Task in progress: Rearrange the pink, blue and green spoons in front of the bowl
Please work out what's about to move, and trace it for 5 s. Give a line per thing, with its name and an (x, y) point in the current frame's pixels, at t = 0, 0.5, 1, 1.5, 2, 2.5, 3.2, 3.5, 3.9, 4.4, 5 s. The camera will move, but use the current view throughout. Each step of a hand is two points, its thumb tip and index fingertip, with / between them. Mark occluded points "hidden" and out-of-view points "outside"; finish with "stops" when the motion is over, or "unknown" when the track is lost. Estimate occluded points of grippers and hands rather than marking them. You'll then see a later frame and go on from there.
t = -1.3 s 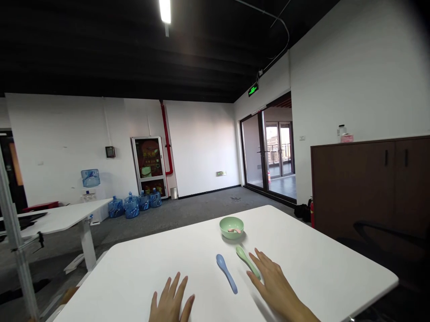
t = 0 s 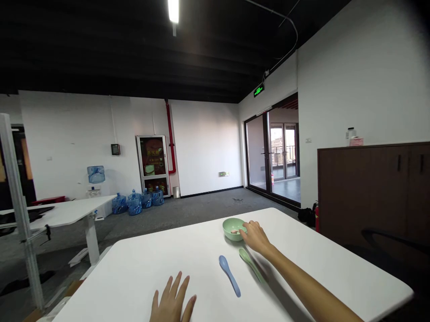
pink spoon: (235, 233) (234, 231) (233, 225) (233, 250) (233, 261) (234, 264) (237, 268) stops
blue spoon: (229, 274) (229, 274) (229, 274) (229, 274) (229, 274) (229, 274) (229, 274) (226, 266) (226, 262) (260, 249) (264, 251)
right hand: (241, 229)/(243, 228) (235, 232)/(240, 228) (239, 228)/(242, 233) (243, 258)/(245, 266) (243, 268)/(242, 278) (245, 274)/(242, 282) (238, 267)/(236, 270) (232, 276)/(229, 263) (236, 269)/(232, 268) (270, 253)/(268, 257) (274, 256)/(274, 261)

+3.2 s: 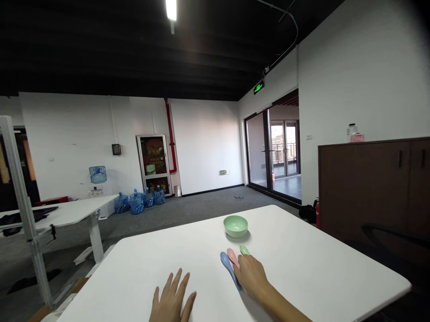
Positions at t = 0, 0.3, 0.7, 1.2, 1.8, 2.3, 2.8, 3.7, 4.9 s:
blue spoon: (230, 268) (227, 263) (227, 259) (261, 245) (265, 247) (265, 247) (266, 249) (270, 252) (270, 252)
right hand: (239, 263)/(237, 266) (234, 272)/(230, 260) (237, 265)/(234, 264) (270, 249)/(269, 253) (274, 252)/(274, 257) (273, 251)/(276, 257) (243, 254)/(246, 241) (246, 266)/(246, 252) (244, 267)/(241, 272)

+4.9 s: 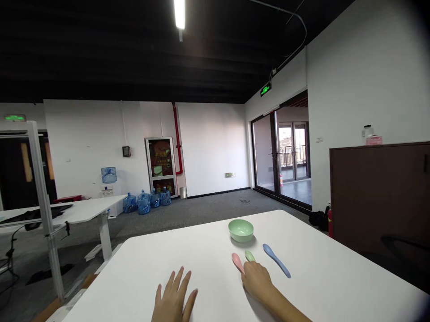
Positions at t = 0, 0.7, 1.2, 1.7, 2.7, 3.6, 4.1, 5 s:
pink spoon: (239, 264) (240, 227) (242, 231) (243, 235) (243, 235) (241, 231) (240, 233) (258, 252)
right hand: (249, 273)/(246, 278) (241, 228)/(245, 232) unknown

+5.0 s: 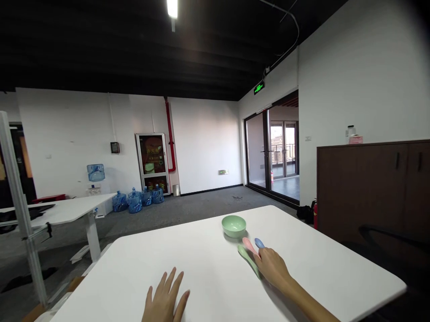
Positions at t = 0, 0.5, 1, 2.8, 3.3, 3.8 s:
green spoon: (249, 259) (249, 259) (249, 259) (227, 258) (227, 258) (230, 265)

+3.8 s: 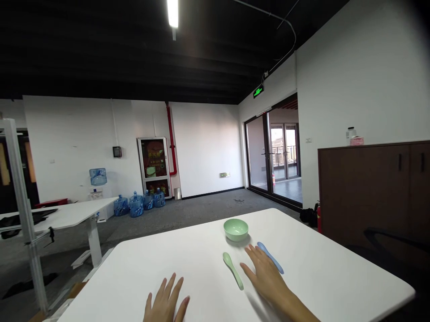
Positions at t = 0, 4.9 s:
right hand: (244, 264)/(245, 250) (240, 231)/(242, 234)

